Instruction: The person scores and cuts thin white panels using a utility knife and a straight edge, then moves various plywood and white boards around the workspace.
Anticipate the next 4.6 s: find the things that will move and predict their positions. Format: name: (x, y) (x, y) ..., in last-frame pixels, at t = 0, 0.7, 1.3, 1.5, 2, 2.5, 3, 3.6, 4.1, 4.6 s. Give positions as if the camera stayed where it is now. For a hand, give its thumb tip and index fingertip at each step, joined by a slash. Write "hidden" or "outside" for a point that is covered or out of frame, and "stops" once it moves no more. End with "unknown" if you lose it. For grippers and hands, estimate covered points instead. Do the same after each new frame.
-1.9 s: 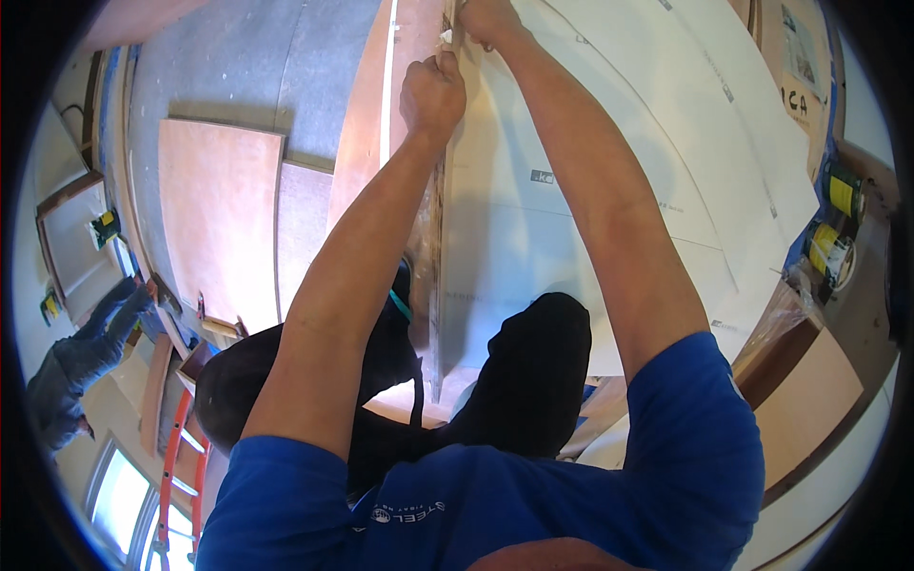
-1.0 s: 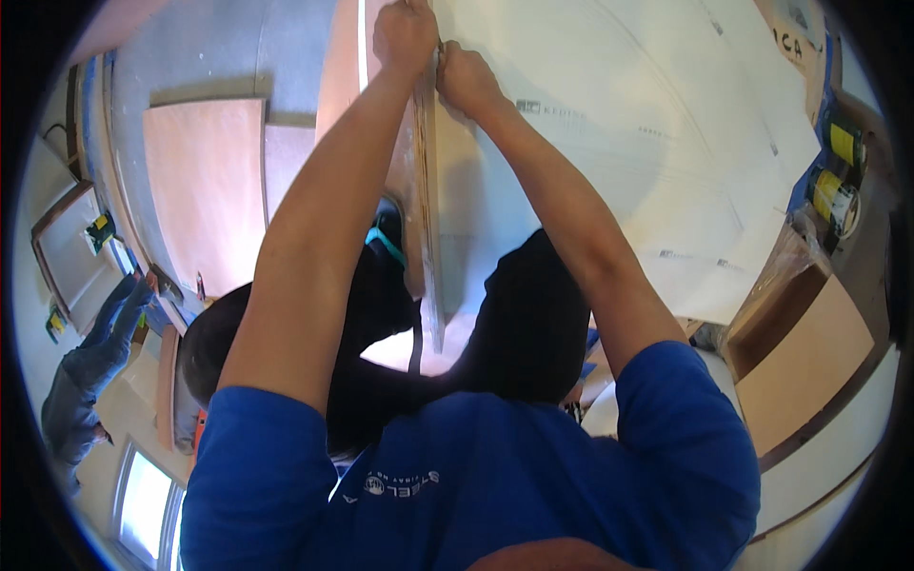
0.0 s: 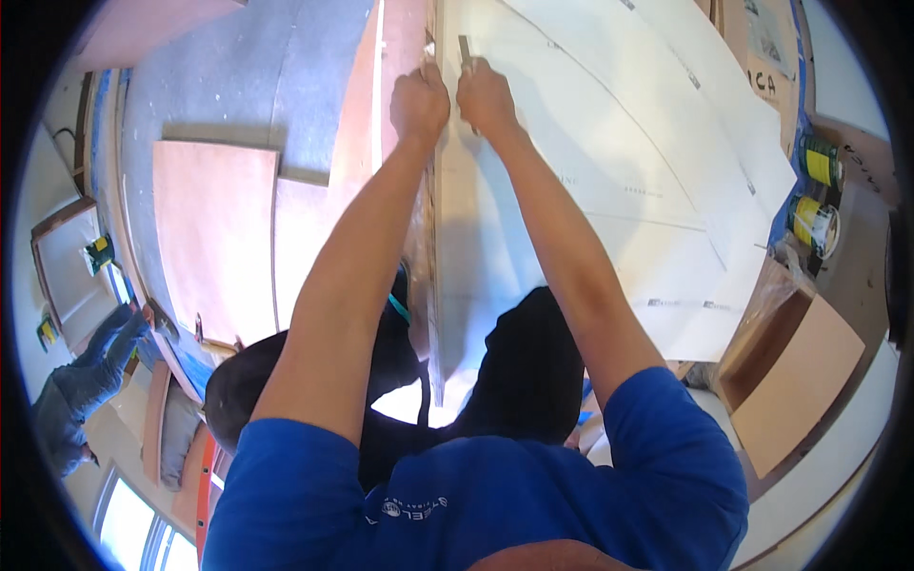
utility knife: (466, 57) (441, 15) (450, 121) (447, 173) (480, 68) (448, 7) (450, 19) (460, 20) (444, 8) (441, 56)
right hand: (465, 67)/(471, 69) (441, 36)/(449, 31) (451, 127)/(456, 124) (449, 191)/(456, 188) (476, 85)/(481, 89) (447, 31)/(449, 41) (446, 43)/(456, 44) (456, 35)/(464, 37) (442, 35)/(447, 43) (442, 73)/(448, 70)

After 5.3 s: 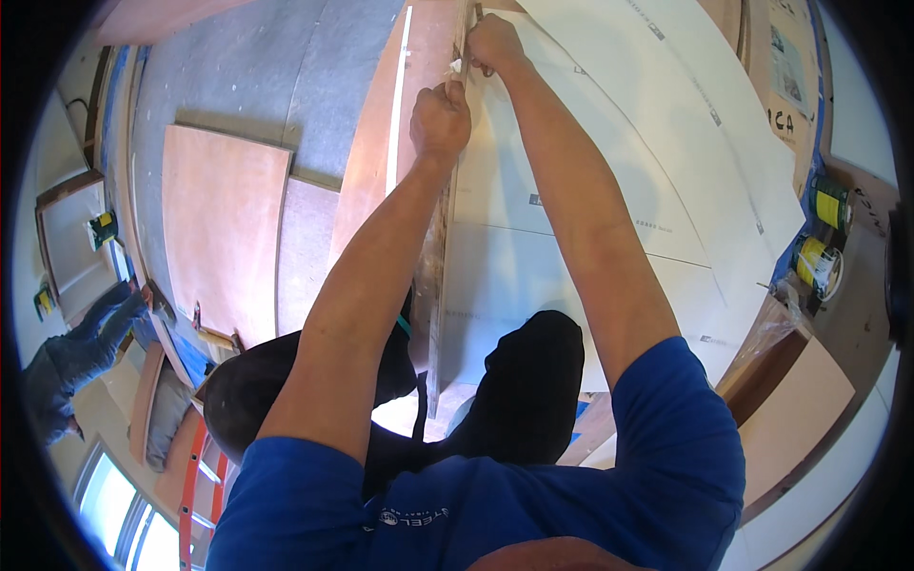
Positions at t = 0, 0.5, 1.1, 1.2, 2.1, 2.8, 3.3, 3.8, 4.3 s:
utility knife: (478, 17) (474, 35) (518, 22) (549, 35) (614, 285) (573, 479) (606, 568) outside hidden
left hand: (458, 81)/(453, 93) (459, 77)/(454, 93) (462, 77)/(458, 94) (456, 80)/(453, 98) (458, 66)/(458, 96) (266, 489)/(267, 489) outside/(287, 564) (242, 561)/(247, 556) (141, 560)/(140, 531)
right hand: (471, 47)/(476, 57) (469, 50)/(479, 54) (504, 48)/(510, 43) (536, 52)/(534, 50) (579, 299)/(615, 290) (561, 483)/(554, 483) outside/(587, 570) outside unknown

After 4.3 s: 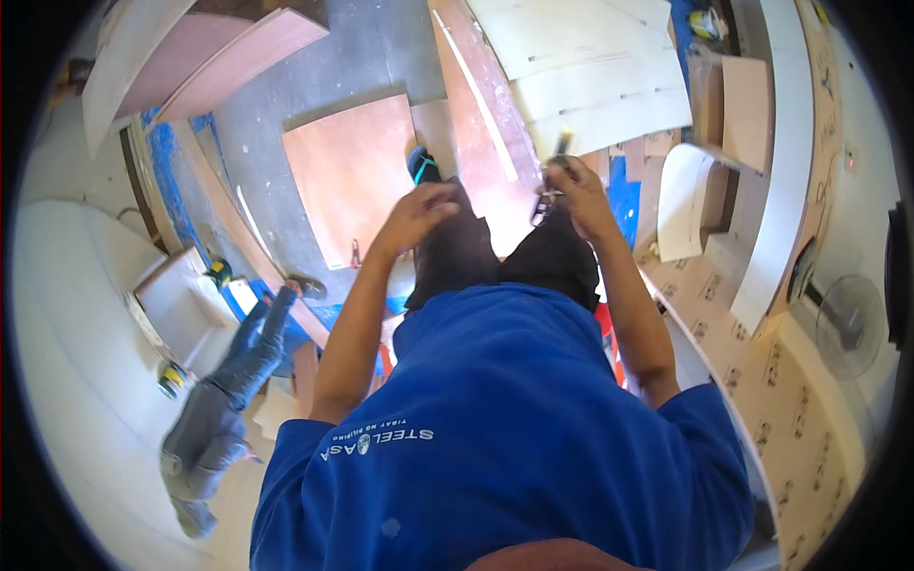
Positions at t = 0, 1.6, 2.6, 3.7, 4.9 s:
utility knife: (557, 157) (371, 54) (353, 127) (400, 103) (478, 172)
left hand: (455, 211)/(451, 190) (359, 72)/(355, 79) (348, 145)/(338, 149) (396, 120)/(385, 128) (485, 181)/(477, 197)
right hand: (552, 167)/(545, 165) (533, 307)/(532, 302) (544, 283)/(543, 278) (568, 282)/(566, 280) (718, 176)/(714, 176)

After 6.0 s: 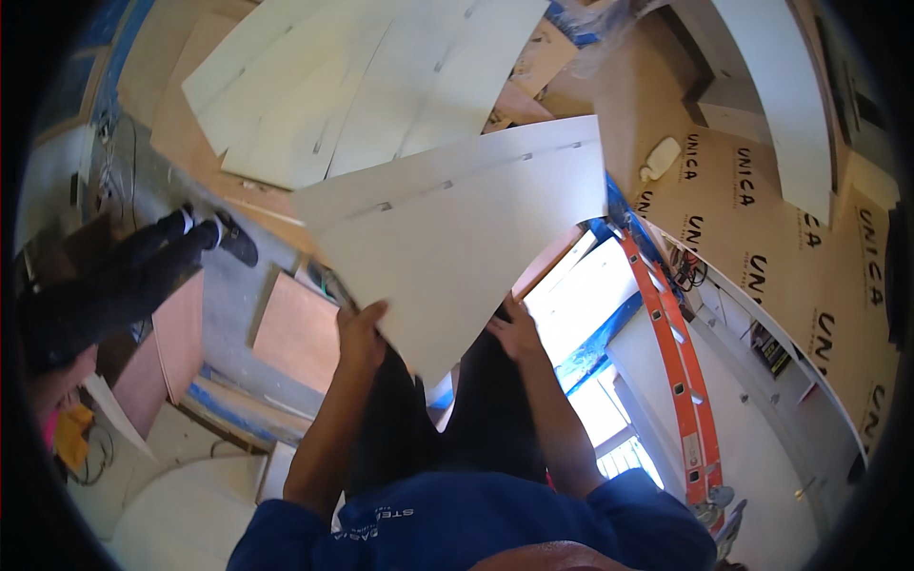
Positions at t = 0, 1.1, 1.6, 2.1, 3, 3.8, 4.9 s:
utility knife: (344, 295) (376, 253) (380, 264) (378, 254) (396, 256) (374, 257) (449, 251)
narrow white laminate sheet: (450, 228) (457, 130) (441, 147) (444, 143) (464, 133) (452, 130) (550, 190)
left hand: (385, 305)/(379, 280) (397, 248)/(388, 259) (411, 261)/(404, 263) (410, 256)/(404, 258) (410, 264)/(413, 265) (383, 254)/(387, 254) (464, 271)/(468, 266)
right hand: (516, 298)/(509, 294) (494, 179)/(496, 176) (480, 221)/(488, 211) (479, 217)/(484, 208) (476, 221)/(481, 221) (467, 253)/(472, 254) (543, 332)/(540, 332)

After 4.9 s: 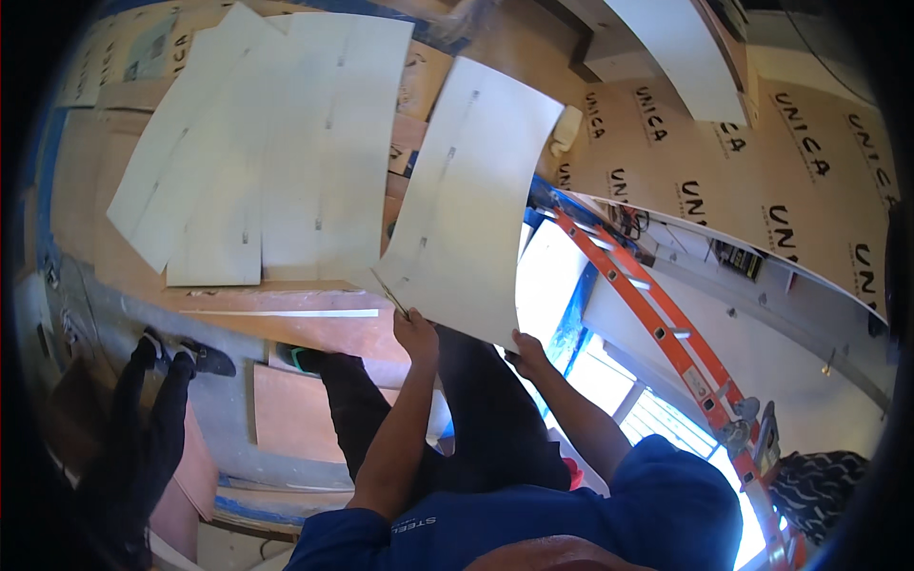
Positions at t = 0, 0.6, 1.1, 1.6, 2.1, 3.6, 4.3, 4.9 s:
utility knife: (391, 295) (430, 265) (514, 243) (307, 387) (257, 437) hidden (84, 402) (85, 421)
narrow white laminate sheet: (468, 200) (493, 171) (500, 117) stops
left hand: (411, 308)/(414, 302) (450, 265)/(446, 261) (524, 271)/(523, 272) (313, 395)/(319, 395) (270, 441)/(279, 450) (70, 443)/(78, 450) (93, 417)/(96, 425) (92, 438)/(91, 436)
right hand: (507, 334)/(505, 335) (534, 241)/(533, 247) (566, 260)/(562, 259) (497, 334)/(496, 331) (511, 395)/(513, 389) (280, 397)/(282, 388) (137, 432)/(140, 409) (144, 498)/(144, 494)

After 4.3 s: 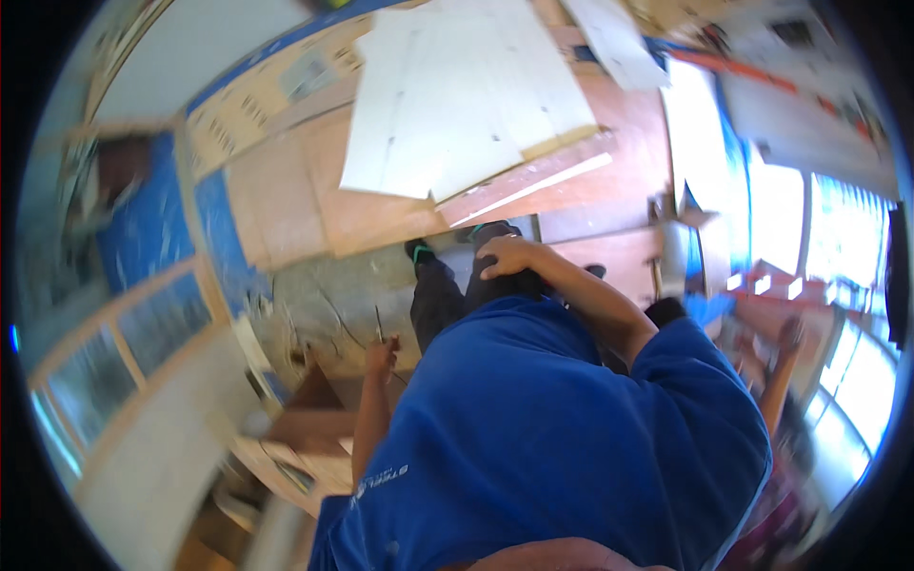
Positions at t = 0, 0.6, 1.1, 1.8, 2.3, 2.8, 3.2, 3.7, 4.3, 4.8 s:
utility knife: (380, 327) (392, 328) (389, 222) (392, 199) (415, 169) (547, 126) (461, 119) (436, 127) (473, 103) (475, 103)
wide white laminate sheet: (393, 107) (393, 107) (393, 107) (400, 114) (407, 98) (479, 87) (474, 105) (470, 91) (505, 86) (506, 88)
left hand: (395, 336)/(397, 348) (403, 345)/(400, 346) (387, 237)/(382, 238) (392, 205)/(387, 202) (404, 170)/(405, 166) (532, 130)/(533, 127) (467, 130)/(462, 133) (452, 133)/(442, 136) (478, 109)/(473, 107) (484, 109)/(479, 107)
right hand: (482, 275)/(477, 258) (500, 346)/(497, 346) (562, 193)/(566, 188) (536, 154)/(545, 138) (536, 153)/(546, 137) (549, 155)/(568, 149) (555, 145)/(566, 138) (553, 115)/(563, 113) (551, 131)/(557, 131) (551, 136)/(556, 138)

